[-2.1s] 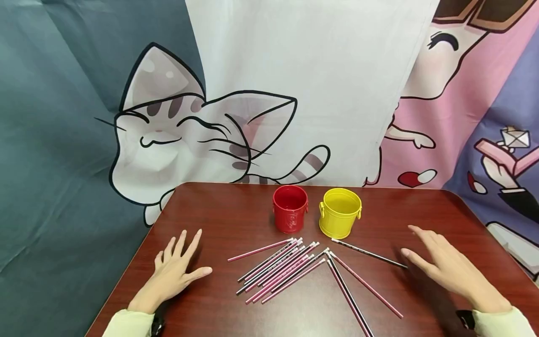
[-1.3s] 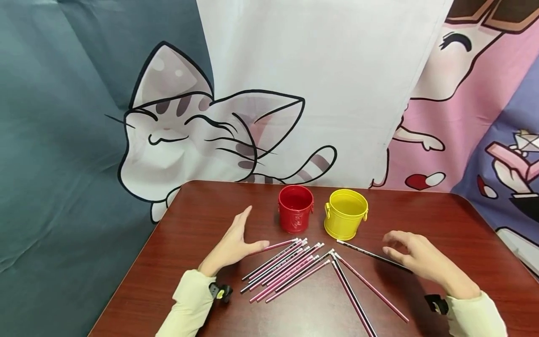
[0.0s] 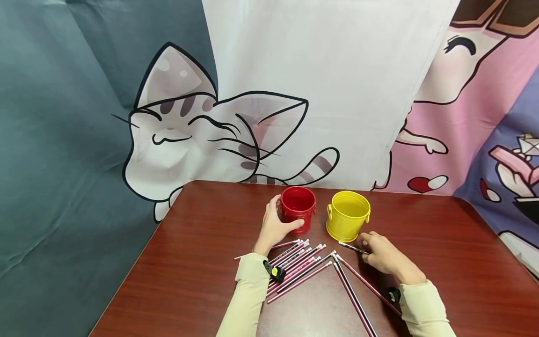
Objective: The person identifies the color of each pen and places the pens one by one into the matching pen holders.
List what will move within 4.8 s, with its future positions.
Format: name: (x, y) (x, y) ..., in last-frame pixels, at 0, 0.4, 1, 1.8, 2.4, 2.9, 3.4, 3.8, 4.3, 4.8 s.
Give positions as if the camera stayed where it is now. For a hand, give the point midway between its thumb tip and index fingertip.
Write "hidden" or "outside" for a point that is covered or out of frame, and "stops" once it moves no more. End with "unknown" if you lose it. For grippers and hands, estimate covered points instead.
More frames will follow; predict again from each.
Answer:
black pencil with white eraser: (360, 251) (361, 251) (361, 258) (373, 251) (367, 239) (362, 238) (362, 238) (357, 237) (347, 227) (335, 203)
right hand: (361, 252) (361, 256) (363, 261) (367, 247) (366, 231) (365, 231) (365, 232) (360, 232) (349, 221) (338, 198)

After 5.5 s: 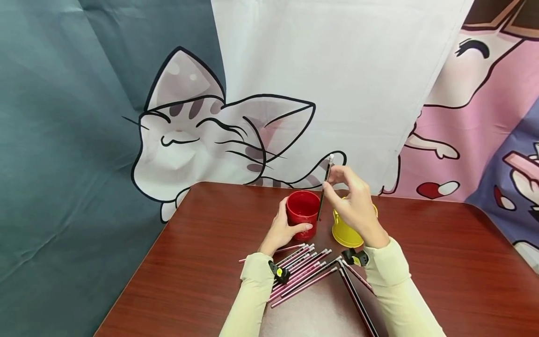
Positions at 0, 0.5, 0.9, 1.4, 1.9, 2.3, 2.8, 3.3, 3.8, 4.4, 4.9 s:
black pencil with white eraser: (325, 189) (318, 182) (313, 189) (309, 199) (306, 201) (304, 204) (303, 206) (302, 206) (296, 198) stops
right hand: (327, 180) (319, 172) (313, 181) (308, 195) (304, 204) (303, 208) (302, 212) (302, 212) (310, 213) (333, 232) (345, 249)

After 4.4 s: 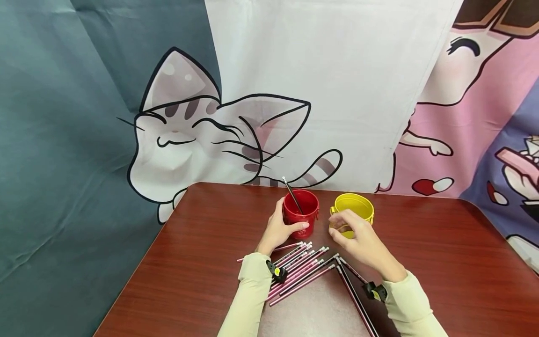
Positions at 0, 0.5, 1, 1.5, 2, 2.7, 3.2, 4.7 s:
black pencil with white eraser: (356, 296) (356, 296) (356, 296) (356, 296) (357, 297) (357, 297) (354, 295) (350, 265)
right hand: (330, 229) (342, 246) (344, 255) (343, 267) (342, 271) (342, 275) (340, 273) (347, 240)

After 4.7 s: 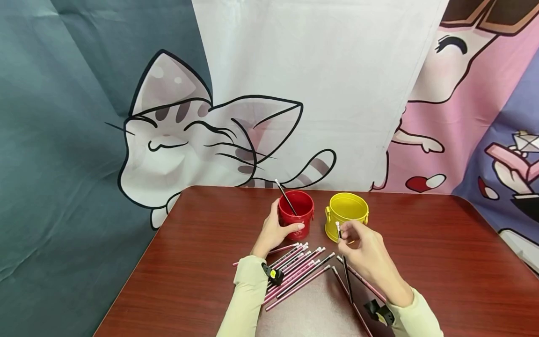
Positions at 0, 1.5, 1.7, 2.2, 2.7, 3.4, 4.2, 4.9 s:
black pencil with white eraser: (345, 265) (335, 242) (332, 235) (323, 214) (310, 192) (301, 181) (297, 197) (295, 201)
right hand: (342, 240) (339, 227) (335, 220) (325, 197) (313, 172) (302, 162) (297, 188) (296, 202)

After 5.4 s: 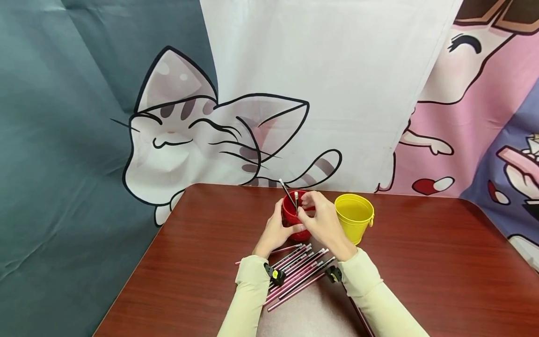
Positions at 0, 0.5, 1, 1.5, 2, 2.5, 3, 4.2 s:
black pencil with white eraser: (308, 277) (308, 277) (308, 277) (308, 277) (307, 278) (311, 285) (319, 285) (318, 256)
pink pencil with white eraser: (301, 289) (301, 289) (301, 289) (301, 289) (301, 289) (307, 300) (319, 304) (319, 303)
right hand: (300, 206) (313, 229) (330, 253) (334, 259) (332, 261) (331, 260) (329, 254) (321, 235)

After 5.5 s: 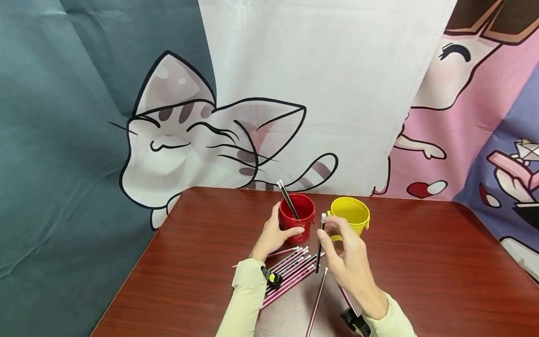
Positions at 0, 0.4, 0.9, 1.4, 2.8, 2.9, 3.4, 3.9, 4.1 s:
black pencil with white eraser: (321, 243) (320, 238) (317, 205) (309, 189) (301, 200) stops
right hand: (321, 229) (320, 222) (317, 186) (311, 169) (300, 192) (300, 194) (300, 200) (298, 205) (298, 206)

